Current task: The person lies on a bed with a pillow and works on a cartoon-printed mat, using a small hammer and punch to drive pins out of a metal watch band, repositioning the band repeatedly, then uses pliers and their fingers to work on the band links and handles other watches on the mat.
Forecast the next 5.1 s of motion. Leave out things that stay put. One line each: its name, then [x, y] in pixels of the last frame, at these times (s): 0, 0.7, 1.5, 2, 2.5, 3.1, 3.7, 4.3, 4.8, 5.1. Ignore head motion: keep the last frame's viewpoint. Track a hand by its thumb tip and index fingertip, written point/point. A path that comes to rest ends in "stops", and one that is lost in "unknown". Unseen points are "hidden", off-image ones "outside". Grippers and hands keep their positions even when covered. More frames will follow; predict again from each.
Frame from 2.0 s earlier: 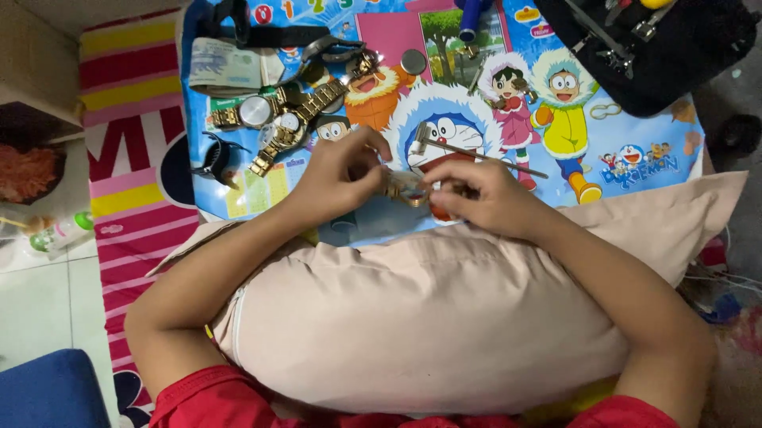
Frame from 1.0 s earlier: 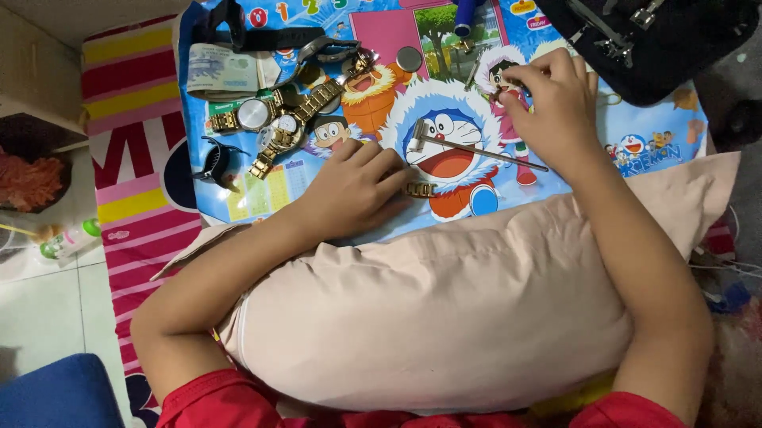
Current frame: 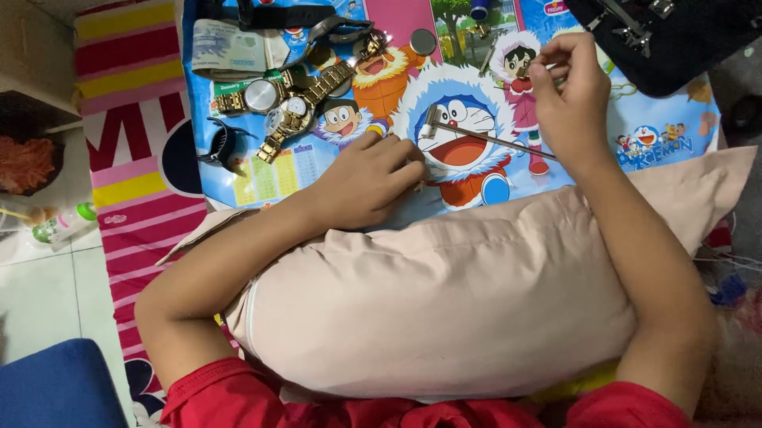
left hand: [418, 184]/[415, 175] [418, 184]/[407, 187] [414, 183]/[414, 181] [413, 183]/[419, 181] [415, 187]/[420, 185] [417, 188]/[420, 187] [419, 196]/[423, 196] [419, 194]/[421, 198] [417, 190]/[423, 191] [419, 184]/[423, 184]
right hand: [536, 72]/[547, 51] [452, 160]/[445, 154] [436, 177]/[431, 169] [436, 181]/[429, 172] [428, 188]/[426, 178] [427, 185]/[429, 179] [424, 194]/[427, 182] [420, 197]/[425, 182] [427, 185]/[425, 175] [428, 177]/[423, 168]

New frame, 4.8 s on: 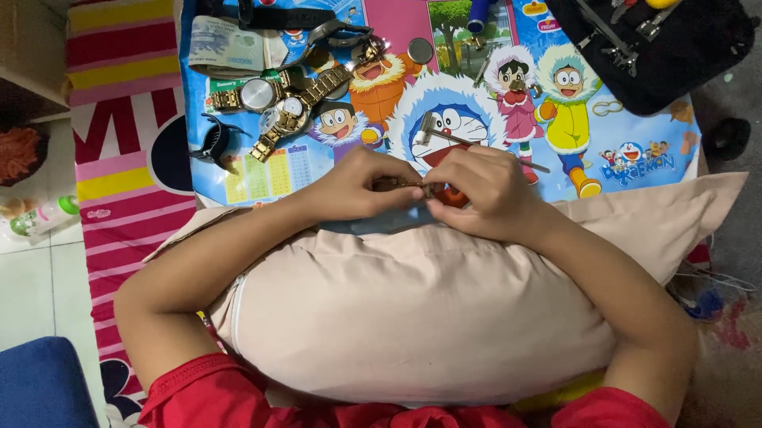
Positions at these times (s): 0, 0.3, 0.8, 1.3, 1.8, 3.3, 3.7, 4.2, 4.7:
gold metal-band watch: [411, 187] [409, 181] [406, 180] [402, 179] [402, 178] [395, 181] stops
right hand: [424, 191]/[423, 181] [426, 184]/[422, 174] [421, 186]/[420, 176] [504, 108]/[502, 102] [501, 99]/[501, 100] [544, 78]/[547, 74] [555, 78]/[550, 66] [532, 88]/[527, 84] [552, 92]/[539, 85]

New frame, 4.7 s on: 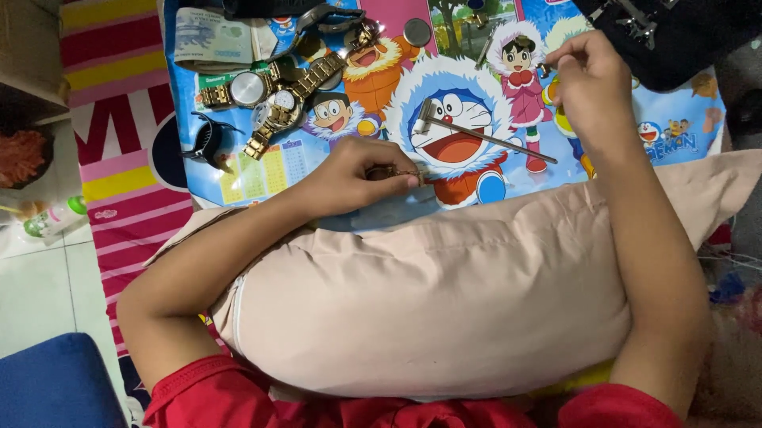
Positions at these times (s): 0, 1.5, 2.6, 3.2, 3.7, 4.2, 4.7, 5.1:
gold metal-band watch: [400, 174] [407, 183] [408, 185] [402, 171] [403, 177] [403, 176] [402, 156] [394, 157]
small metal hammer: [479, 136] [479, 136] [479, 136] [479, 136] [479, 136] [479, 136] [460, 135] [454, 141]
left hand: [412, 184]/[413, 185] [420, 187]/[424, 182] [421, 188]/[419, 186] [416, 177]/[420, 174] [416, 182]/[420, 181] [414, 178]/[419, 180] [395, 153]/[395, 147] [393, 149]/[388, 150]
right hand: [568, 66]/[554, 59] [431, 161]/[423, 169] [428, 171]/[420, 175] [415, 181]/[413, 159] [421, 173]/[418, 171] [428, 174]/[418, 169] [458, 130]/[467, 129] [461, 141]/[451, 128]

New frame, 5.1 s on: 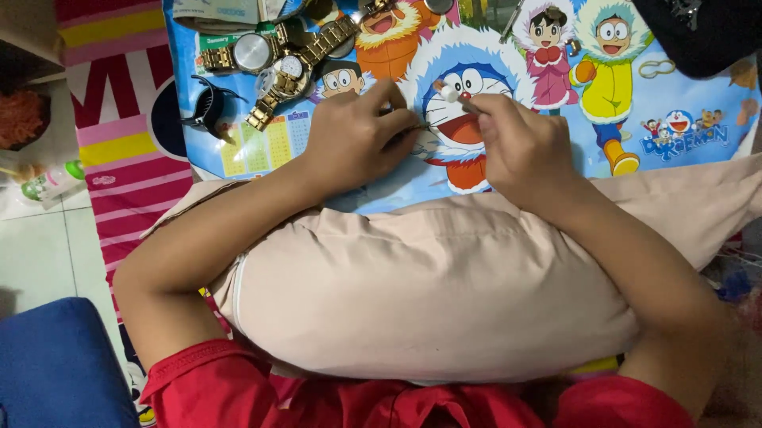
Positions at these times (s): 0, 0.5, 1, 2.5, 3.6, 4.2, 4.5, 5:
gold metal-band watch: [412, 132] [407, 131] [405, 129] [359, 128] [378, 104] stops
small metal hammer: [483, 115] [477, 124] [472, 131] [467, 123] [484, 115] [488, 118] [483, 116] [505, 123]
left hand: [412, 123]/[406, 123] [412, 128]/[404, 127] [411, 129]/[405, 127] [373, 131]/[353, 135] [391, 110]/[381, 104] [392, 114]/[386, 100] stops
right hand: [487, 117]/[477, 102] [479, 124]/[477, 124] [470, 130]/[470, 129] [427, 126]/[428, 116] [445, 109]/[442, 99] [449, 118]/[454, 107] [440, 129]/[451, 106] [466, 116]/[464, 112]

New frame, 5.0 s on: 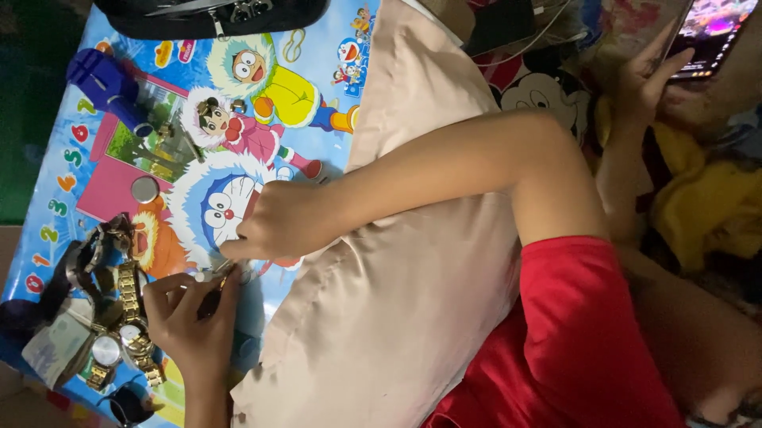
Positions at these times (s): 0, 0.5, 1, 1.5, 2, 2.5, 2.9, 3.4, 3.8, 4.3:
right hand: [257, 235]/[246, 241] [259, 238]/[245, 242] [264, 240]/[240, 246] [253, 251]/[241, 251] [264, 239]/[248, 242] [248, 258]/[254, 247] [247, 260]/[253, 249] [253, 255]/[250, 251] stops

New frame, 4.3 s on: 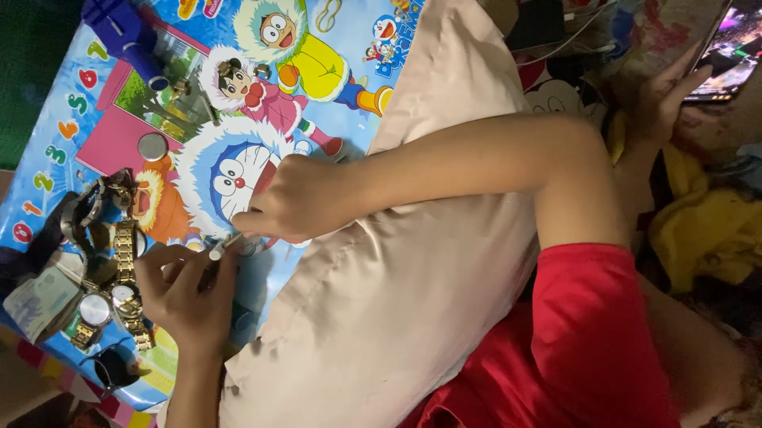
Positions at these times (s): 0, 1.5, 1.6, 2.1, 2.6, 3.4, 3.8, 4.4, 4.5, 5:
gold metal-band watch: [213, 267] [230, 245] [228, 249] [237, 243] stops
small metal hammer: [257, 222] [268, 215] [265, 197] [269, 212] [257, 206] [264, 202] stops
left hand: [225, 249]/[211, 256] [242, 236]/[225, 239] [237, 239]/[222, 244] [244, 237]/[233, 236] stops
right hand: [263, 220]/[258, 218] [248, 219]/[258, 210] [255, 205]/[253, 200] [250, 218]/[261, 212] [243, 216]/[251, 205] [248, 211]/[260, 203] stops

